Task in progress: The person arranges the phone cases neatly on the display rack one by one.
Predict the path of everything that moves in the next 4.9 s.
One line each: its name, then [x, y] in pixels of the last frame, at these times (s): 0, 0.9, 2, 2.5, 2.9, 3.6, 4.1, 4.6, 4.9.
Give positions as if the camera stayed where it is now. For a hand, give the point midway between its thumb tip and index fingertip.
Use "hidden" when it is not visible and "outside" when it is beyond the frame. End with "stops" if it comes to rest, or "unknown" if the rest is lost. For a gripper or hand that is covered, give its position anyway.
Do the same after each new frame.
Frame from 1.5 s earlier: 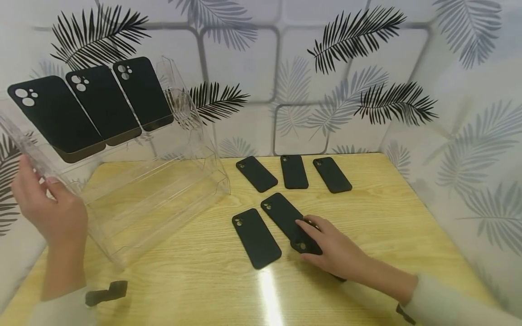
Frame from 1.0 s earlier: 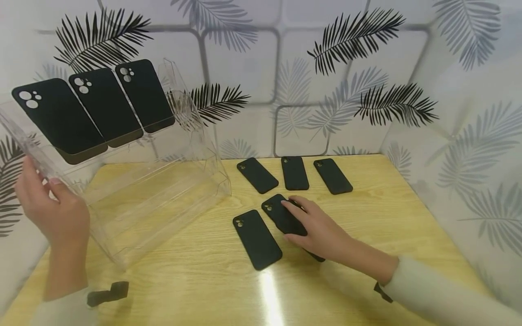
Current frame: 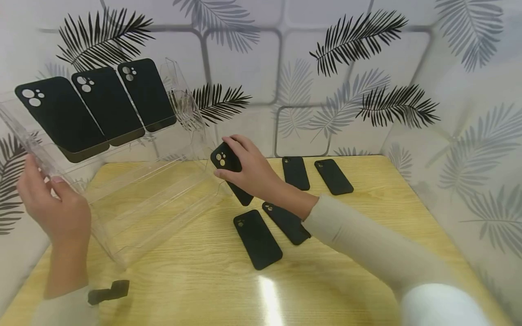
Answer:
black phone case: [234, 174] [180, 125] [163, 121] [164, 127] [164, 127] [166, 127] stops
right hand: [225, 155] [178, 105] [162, 101] [162, 108] [163, 108] [162, 109] [194, 122] [242, 161] [258, 179]

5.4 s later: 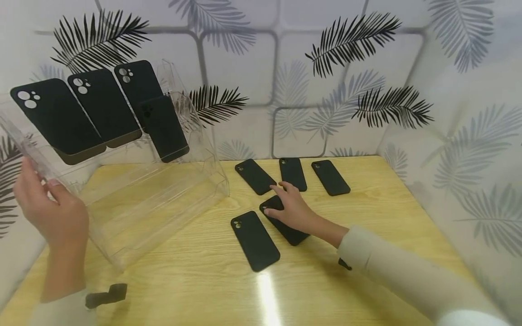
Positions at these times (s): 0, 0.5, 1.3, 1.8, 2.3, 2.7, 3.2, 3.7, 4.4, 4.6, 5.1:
black phone case: [285, 220] [285, 221] [283, 222] [276, 212] [250, 194] [222, 186] [177, 168] [146, 151] [128, 137] [124, 137] [122, 135]
right hand: [269, 196] [268, 202] [267, 203] [261, 193] [239, 176] [210, 167] [170, 149] [142, 132] [124, 120] [120, 120] [120, 116]

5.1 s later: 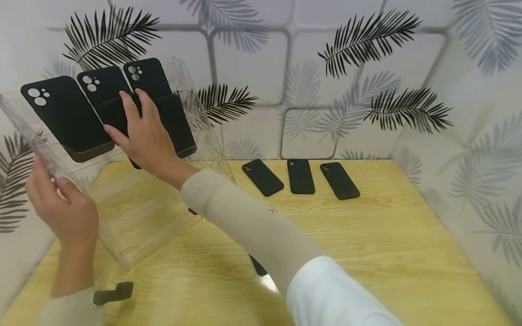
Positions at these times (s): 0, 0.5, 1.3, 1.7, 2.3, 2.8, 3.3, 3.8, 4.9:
black phone case: [258, 263] [258, 263] [258, 263] [258, 263] [258, 263] [258, 263] [258, 263] [259, 245] [251, 240]
right hand: [128, 115] [130, 122] [130, 123] [143, 117] [208, 127] [232, 173] [247, 202] [247, 223] [242, 218]

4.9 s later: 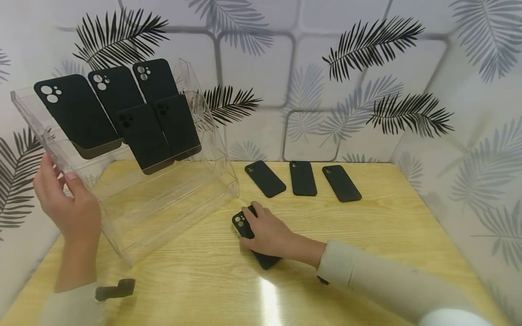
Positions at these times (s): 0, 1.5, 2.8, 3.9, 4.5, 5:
black phone case: [257, 237] [151, 176] [88, 137] [98, 154] stops
right hand: [245, 218] [151, 158] [92, 123] [102, 141] [112, 139] [194, 141]

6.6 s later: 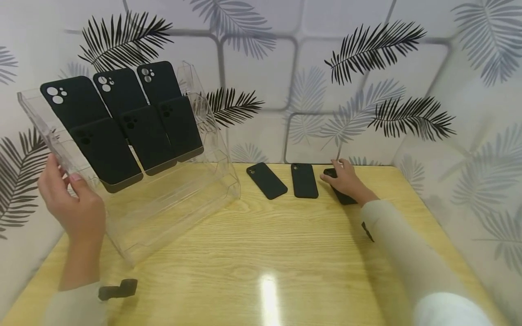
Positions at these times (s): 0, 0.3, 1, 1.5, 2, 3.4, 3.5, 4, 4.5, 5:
black phone case: [342, 186] [342, 186] [340, 187] [331, 181] [306, 179] [216, 161] [211, 158] [192, 149] [188, 156] [188, 154]
right hand: [323, 166] [324, 170] [324, 171] [318, 164] [296, 162] [213, 144] [208, 140] [192, 132] [188, 138] [189, 136]

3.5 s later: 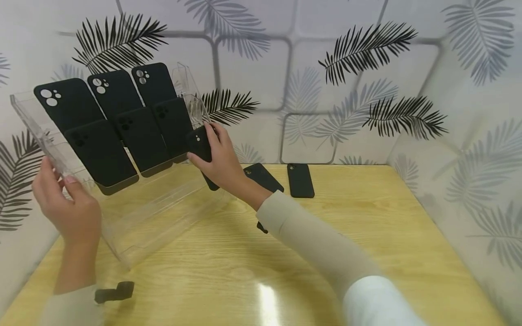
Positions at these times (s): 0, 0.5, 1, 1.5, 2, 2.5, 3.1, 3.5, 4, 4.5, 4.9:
black phone case: [206, 158] [187, 150] [184, 157] [184, 155] [187, 160] stops
right hand: [204, 141] [188, 133] [184, 139] [184, 137] [185, 144] [188, 145] [224, 149] [267, 153] [287, 163] [292, 168] [292, 168]

